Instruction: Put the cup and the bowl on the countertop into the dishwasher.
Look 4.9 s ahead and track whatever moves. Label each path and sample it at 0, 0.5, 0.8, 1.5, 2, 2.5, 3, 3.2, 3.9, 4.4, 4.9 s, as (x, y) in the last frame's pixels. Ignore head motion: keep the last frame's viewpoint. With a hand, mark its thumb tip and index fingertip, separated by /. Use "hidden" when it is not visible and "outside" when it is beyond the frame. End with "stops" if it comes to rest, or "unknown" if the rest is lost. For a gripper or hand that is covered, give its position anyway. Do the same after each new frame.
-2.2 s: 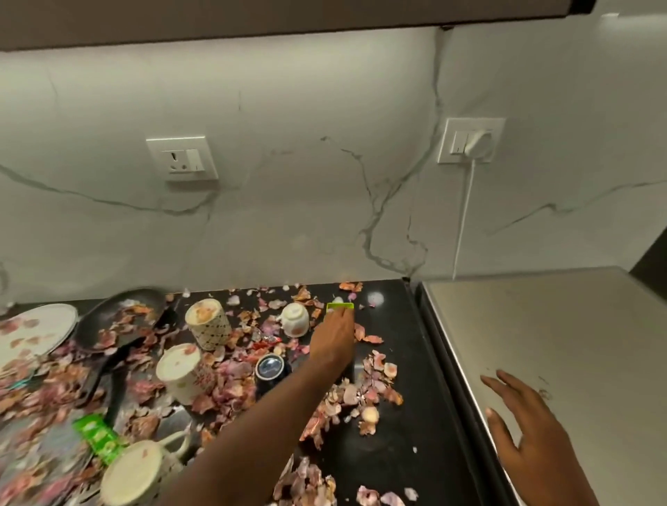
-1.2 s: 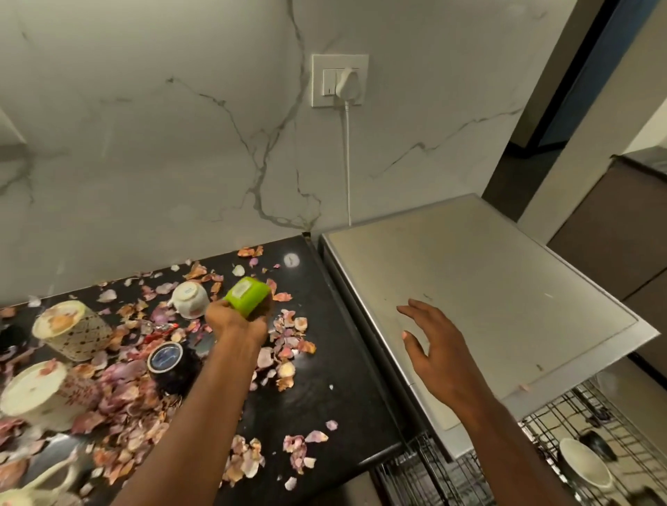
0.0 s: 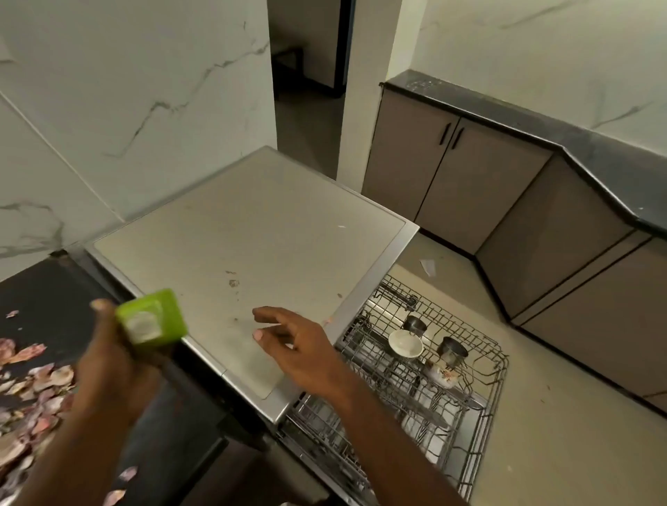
small green square bowl: (151, 319) (359, 340) (383, 323) (378, 331) (383, 327) (378, 332) stops
left hand: (105, 300)/(151, 295) (311, 327)/(314, 323) (281, 331)/(293, 331) (265, 366)/(278, 362) (280, 365)/(292, 363) (241, 387)/(251, 383) outside/(21, 500) outside outside outside outside
right hand: (260, 333)/(255, 311) (377, 335)/(371, 332) (396, 335)/(387, 338) (369, 336)/(369, 334) (379, 344)/(372, 324) (379, 347)/(376, 313) (174, 395)/(152, 365) (80, 459)/(38, 430) outside outside outside

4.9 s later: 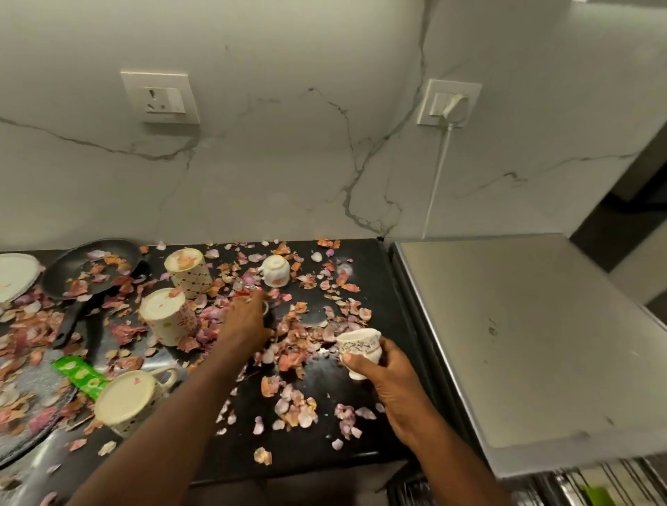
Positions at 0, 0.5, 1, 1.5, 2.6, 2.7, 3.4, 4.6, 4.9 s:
white teacup with patterned rim: (360, 349) (399, 358) (577, 493) outside outside outside outside hidden hidden
dark blue cup: (261, 309) (314, 322) (496, 439) outside outside outside outside outside outside
left hand: (274, 335)/(264, 295) (313, 313)/(315, 306) (518, 453)/(490, 414) outside outside outside outside outside outside
right hand: (343, 360)/(355, 339) (397, 351)/(392, 353) (589, 497)/(577, 482) outside outside outside outside outside outside

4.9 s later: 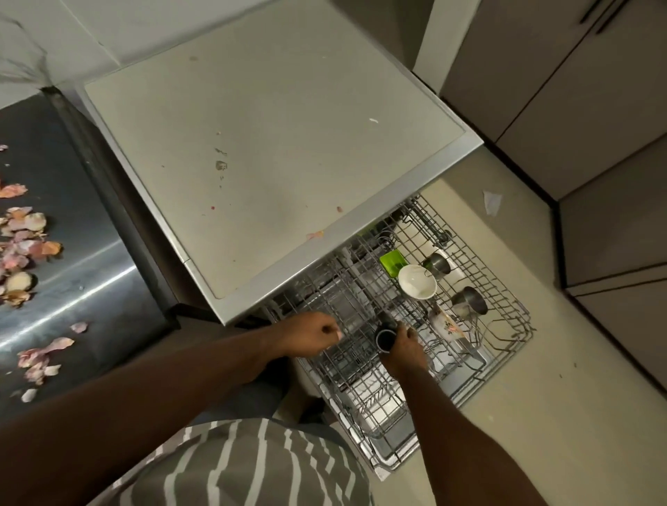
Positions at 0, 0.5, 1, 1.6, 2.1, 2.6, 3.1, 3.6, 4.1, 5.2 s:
dark blue cup: (387, 337) hidden hidden hidden hidden hidden hidden hidden hidden (210, 414)
small white teacup: hidden hidden outside outside outside outside outside outside outside (132, 341)
left hand: (343, 334)/(336, 340) (352, 345)/(353, 309) (257, 308)/(256, 257) outside outside outside outside outside outside (107, 321)/(149, 336)
right hand: (379, 359)/(403, 322) (369, 330)/(393, 286) (300, 282)/(324, 239) (2, 323)/outside outside outside outside outside outside (114, 334)/(161, 295)

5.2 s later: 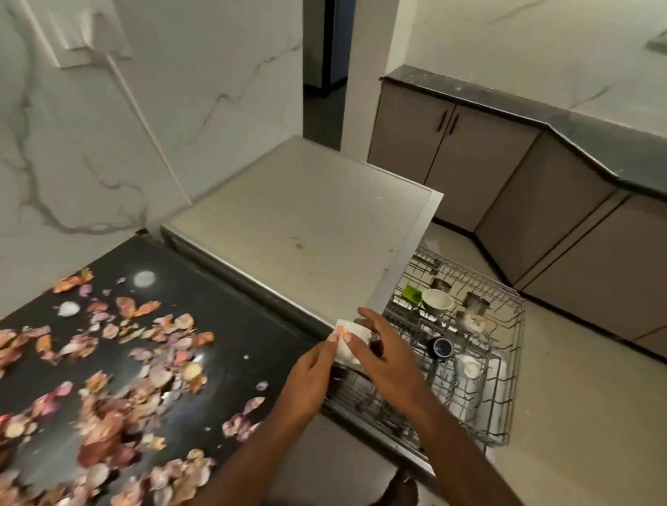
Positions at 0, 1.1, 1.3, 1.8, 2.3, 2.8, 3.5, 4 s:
small white teacup: (352, 343) (469, 315) (452, 323) (417, 326) stops
left hand: (334, 334)/(353, 343) (465, 307)/(462, 317) (448, 319)/(446, 330) (444, 338)/(430, 347) (434, 338)/(424, 341) (430, 329)/(417, 323) (414, 340)/(398, 327) (258, 395)/(241, 376)
right hand: (349, 336)/(358, 307) (480, 311)/(475, 307) (451, 319)/(455, 318) (422, 336)/(418, 315) (421, 346)/(417, 317) (417, 337)/(422, 303) (400, 302)/(399, 263) (253, 356)/(239, 317)

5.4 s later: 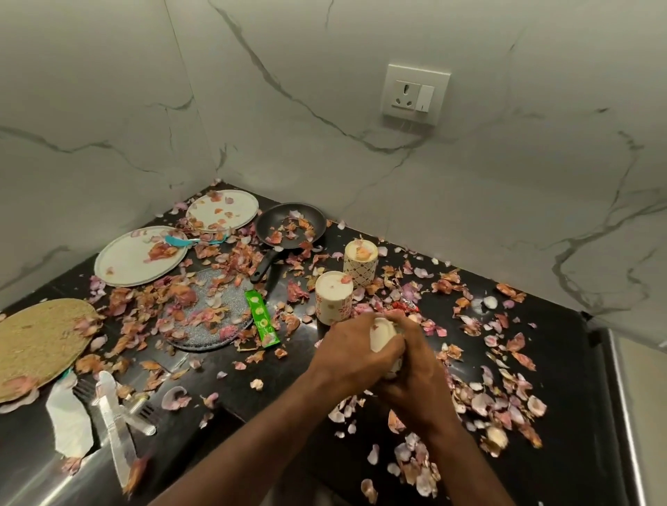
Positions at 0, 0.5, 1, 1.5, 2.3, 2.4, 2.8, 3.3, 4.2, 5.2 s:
cream mug with black lattice pattern: (386, 342) (460, 367) (473, 388) (502, 434) outside outside hidden outside outside outside
white mug with red flowers: (335, 297) (340, 297) (332, 289) (412, 373) outside outside outside outside outside outside
left hand: (405, 334)/(386, 321) (355, 309)/(334, 273) (316, 280)/(353, 301) (426, 376)/(407, 337) outside outside outside outside outside outside
right hand: (360, 376)/(388, 314) (439, 366)/(473, 330) (458, 376)/(482, 354) (466, 431)/(535, 401) outside outside unknown

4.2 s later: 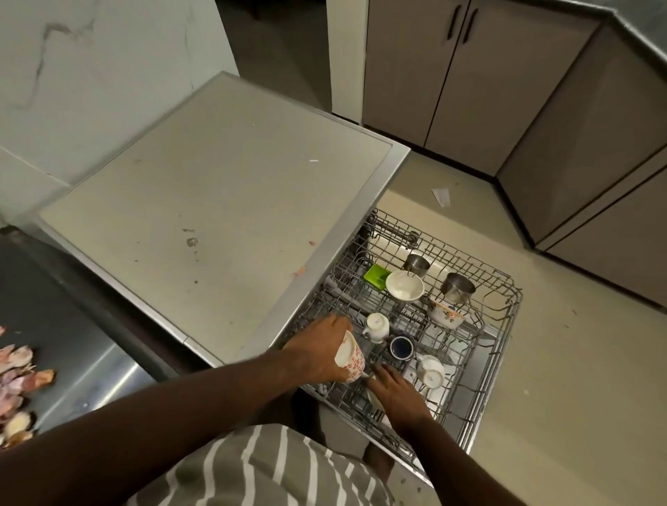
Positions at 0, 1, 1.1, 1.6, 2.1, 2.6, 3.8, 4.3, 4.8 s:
white mug with red flowers: (349, 356) (340, 356) (339, 355) (342, 354) (345, 353) (345, 352) (332, 363) (332, 363) hidden
left hand: (349, 377)/(351, 327) (340, 375)/(336, 325) (339, 374)/(333, 326) (349, 370)/(333, 326) (350, 365)/(338, 333) (350, 374)/(338, 332) (317, 429)/(291, 373) outside/(57, 490) outside
right hand: (388, 404)/(363, 374) (390, 407)/(365, 363) (386, 410)/(367, 363) (413, 430)/(418, 386) (411, 410)/(419, 366) (412, 407)/(420, 364) (324, 390)/(319, 349) (109, 500)/(86, 469) outside

